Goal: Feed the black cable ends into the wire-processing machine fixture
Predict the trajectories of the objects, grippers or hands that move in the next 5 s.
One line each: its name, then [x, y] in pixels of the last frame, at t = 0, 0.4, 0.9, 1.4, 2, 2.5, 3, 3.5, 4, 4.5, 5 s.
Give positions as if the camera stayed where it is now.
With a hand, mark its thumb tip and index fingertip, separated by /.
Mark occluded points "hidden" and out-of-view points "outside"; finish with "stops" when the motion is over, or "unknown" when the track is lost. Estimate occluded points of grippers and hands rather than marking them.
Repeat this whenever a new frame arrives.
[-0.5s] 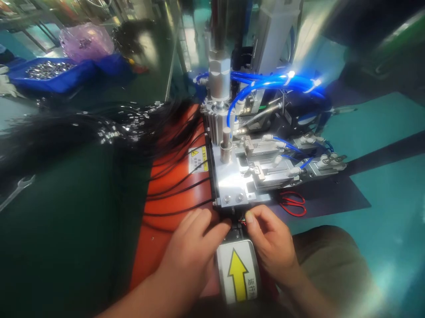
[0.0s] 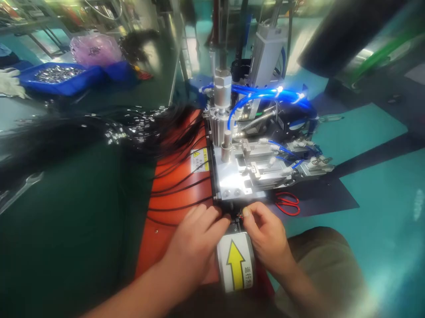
left hand: [220, 229]/[232, 222] [220, 229]/[231, 225] [216, 230]/[230, 227] [216, 229]/[229, 227] [215, 230]/[230, 229] [216, 229]/[231, 227] [218, 229]/[231, 226] [214, 228]/[230, 226] [215, 228]/[230, 226] [217, 229]/[229, 224] [213, 226]/[222, 227]
right hand: [244, 210]/[243, 220] [246, 220]/[243, 227] [246, 220]/[245, 227] [245, 216]/[245, 226] [244, 216]/[243, 224] [248, 212]/[244, 222] [245, 214]/[242, 217] [246, 212]/[243, 217] stops

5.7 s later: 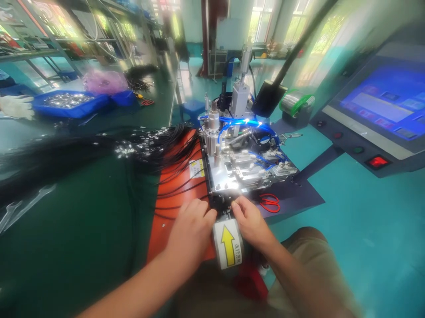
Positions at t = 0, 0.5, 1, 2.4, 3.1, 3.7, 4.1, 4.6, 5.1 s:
black cable: [165, 217] [171, 206] stops
black cable: hidden hidden hidden [127, 227] [149, 249] [178, 210] [182, 208] [176, 214] [174, 216]
left hand: [207, 219]/[213, 220] [187, 204]/[189, 204] [132, 209]/[121, 214] [139, 214]/[128, 225] [174, 241]/[178, 238] [233, 222]/[236, 218] [232, 224]/[239, 217] [231, 223]/[236, 219] [232, 222]/[233, 220]
right hand: [233, 202]/[235, 213] [236, 251]/[238, 263] [207, 269]/[210, 279] [208, 268]/[209, 275] [195, 298]/[175, 257] [249, 234]/[243, 214] [244, 231]/[242, 223] [241, 220]/[241, 216] [247, 223]/[243, 214]

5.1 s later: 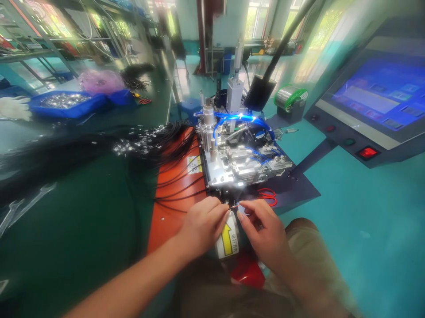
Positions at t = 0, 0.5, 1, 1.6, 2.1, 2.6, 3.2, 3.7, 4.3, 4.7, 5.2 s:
left hand: [228, 214]/[229, 212] [227, 212]/[228, 211] [227, 214]/[229, 213] [227, 214]/[228, 214] [225, 212]/[228, 210] [224, 211]/[227, 208] [211, 209]/[223, 202] [211, 208]/[222, 202] [210, 208]/[222, 203] [210, 209]/[223, 203] [213, 209]/[226, 201]
right hand: [243, 214]/[238, 206] [243, 223]/[235, 208] [246, 202]/[242, 206] [236, 199]/[240, 209] [237, 198]/[239, 209] [236, 196]/[237, 207] [232, 196]/[231, 204] [231, 196]/[231, 205] [232, 195]/[231, 204] [231, 195]/[232, 207] [231, 200]/[230, 203]

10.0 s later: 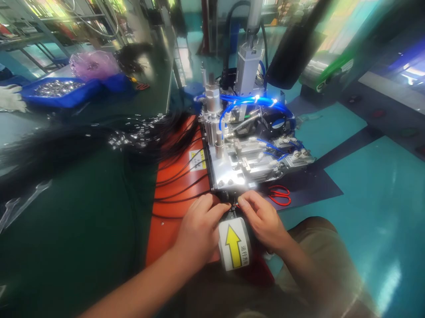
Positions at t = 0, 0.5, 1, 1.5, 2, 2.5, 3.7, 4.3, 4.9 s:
right hand: [241, 199]/[240, 208] [240, 200]/[240, 209] [241, 200]/[241, 209] [241, 200]/[241, 209] [241, 201]/[240, 209] [240, 200]/[240, 209] [245, 206]/[242, 207] [244, 208]/[240, 212] [246, 198]/[238, 201]

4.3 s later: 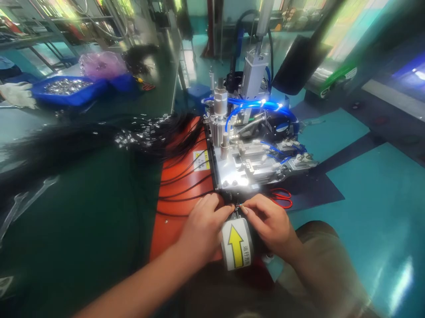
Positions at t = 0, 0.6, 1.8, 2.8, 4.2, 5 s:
black cable: hidden hidden hidden hidden outside [175, 239]
left hand: [222, 216]/[233, 211] [222, 214]/[234, 210] [222, 215]/[233, 211] [218, 215]/[221, 217] [123, 167]/[130, 171] [237, 228]/[248, 229]
right hand: [247, 209]/[243, 213] [249, 199]/[241, 201] [244, 202]/[242, 207] [242, 200]/[243, 210] [142, 315]/[138, 278] [236, 233]/[231, 232]

